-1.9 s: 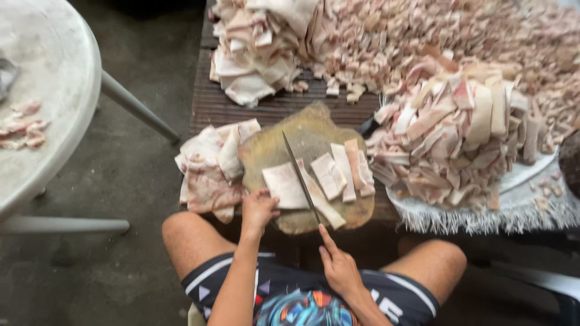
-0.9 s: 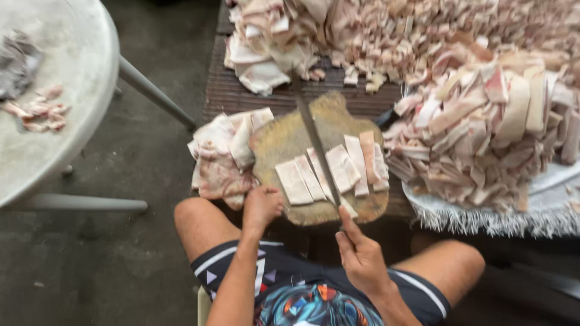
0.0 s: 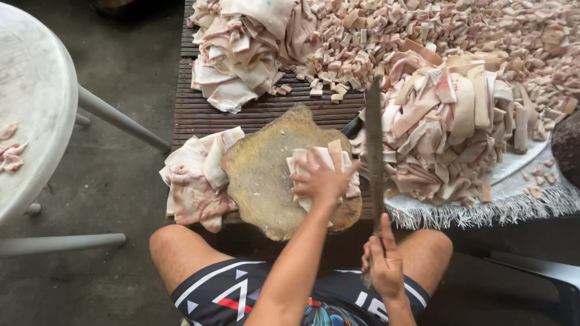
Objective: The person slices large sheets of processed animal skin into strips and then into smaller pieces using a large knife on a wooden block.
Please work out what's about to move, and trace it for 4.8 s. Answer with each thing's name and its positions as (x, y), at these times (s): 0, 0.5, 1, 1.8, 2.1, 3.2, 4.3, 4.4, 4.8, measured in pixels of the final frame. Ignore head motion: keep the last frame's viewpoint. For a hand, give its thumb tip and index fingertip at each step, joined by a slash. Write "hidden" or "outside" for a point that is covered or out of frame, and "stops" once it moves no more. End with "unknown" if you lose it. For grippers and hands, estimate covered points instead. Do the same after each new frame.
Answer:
large machete knife: (375, 172) (376, 188) (369, 187) (342, 185) (341, 189) (406, 156) (328, 166) (322, 170) (319, 180)
bunch of cut skin strips: (323, 174) (320, 171) (311, 168) (326, 184) (317, 182) hidden hidden hidden hidden
tapered pale skin sheet: (230, 97) (230, 97) (230, 97) (230, 97) (230, 97) (230, 97) (230, 97) (230, 97) (247, 105)
left hand: (350, 168)/(305, 150) (352, 169)/(311, 143) (323, 167)/(297, 136) (323, 196)/(320, 174) (315, 193)/(301, 174) (358, 188)/(361, 185) (236, 144)/(236, 140) (235, 131)/(233, 127) (240, 108)/(237, 113)
right hand: (370, 241)/(383, 215) (371, 247)/(384, 223) (364, 247)/(377, 223) (347, 238)/(355, 215) (348, 242)/(355, 218) (396, 225)/(413, 202) (331, 227)/(342, 204) (329, 224)/(340, 201) unknown

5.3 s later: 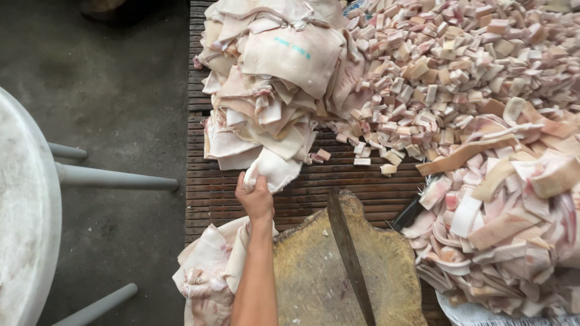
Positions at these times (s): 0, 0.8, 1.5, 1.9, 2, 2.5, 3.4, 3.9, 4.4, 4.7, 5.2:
large machete knife: (351, 264) (394, 259) (399, 277) (393, 278) (394, 277) (403, 287) (385, 211) (367, 156) (361, 147) (353, 135) (355, 155)
tapered pale skin sheet: (274, 169) (323, 280) (323, 280) (323, 280) (324, 276) (269, 265) (215, 286) stops
skin sheet with teal stamp: (292, 60) (292, 60) (292, 60) (292, 60) (292, 60) (292, 60) (292, 60) (292, 60) (292, 60) (298, 78) (272, 85)
left hand: (261, 174)/(260, 171) outside outside outside outside/(309, 319) (245, 306)/(249, 287) (294, 232)/(295, 225) (292, 179)/(294, 175) (280, 86)/(239, 80) (291, 83)/(252, 83) (290, 122)/(283, 113)
right hand: (366, 307)/(374, 289) outside/(382, 315) outside outside outside outside (379, 286)/(382, 264) (354, 231)/(358, 213) (359, 217)/(365, 195) (356, 200)/(361, 180) (365, 219)/(368, 198)

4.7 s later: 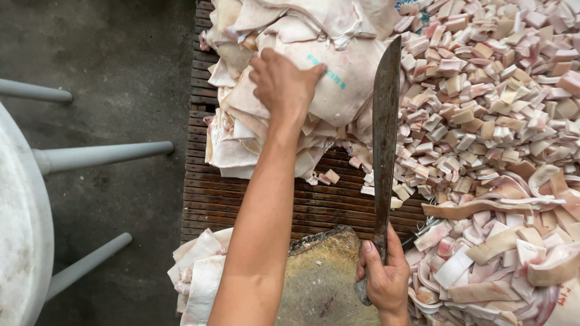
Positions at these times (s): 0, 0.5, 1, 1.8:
large machete knife: (383, 161) (379, 182) (381, 224) (388, 214)
skin sheet with teal stamp: (333, 80) (297, 88) (298, 217) (294, 211)
left hand: (321, 72)/(269, 58) (311, 137)/(303, 118) (273, 183)/(264, 175) (280, 185)/(247, 172)
right hand: (367, 245)/(378, 218) (371, 265)/(380, 236) (376, 299)/(384, 272) (380, 293)/(388, 265)

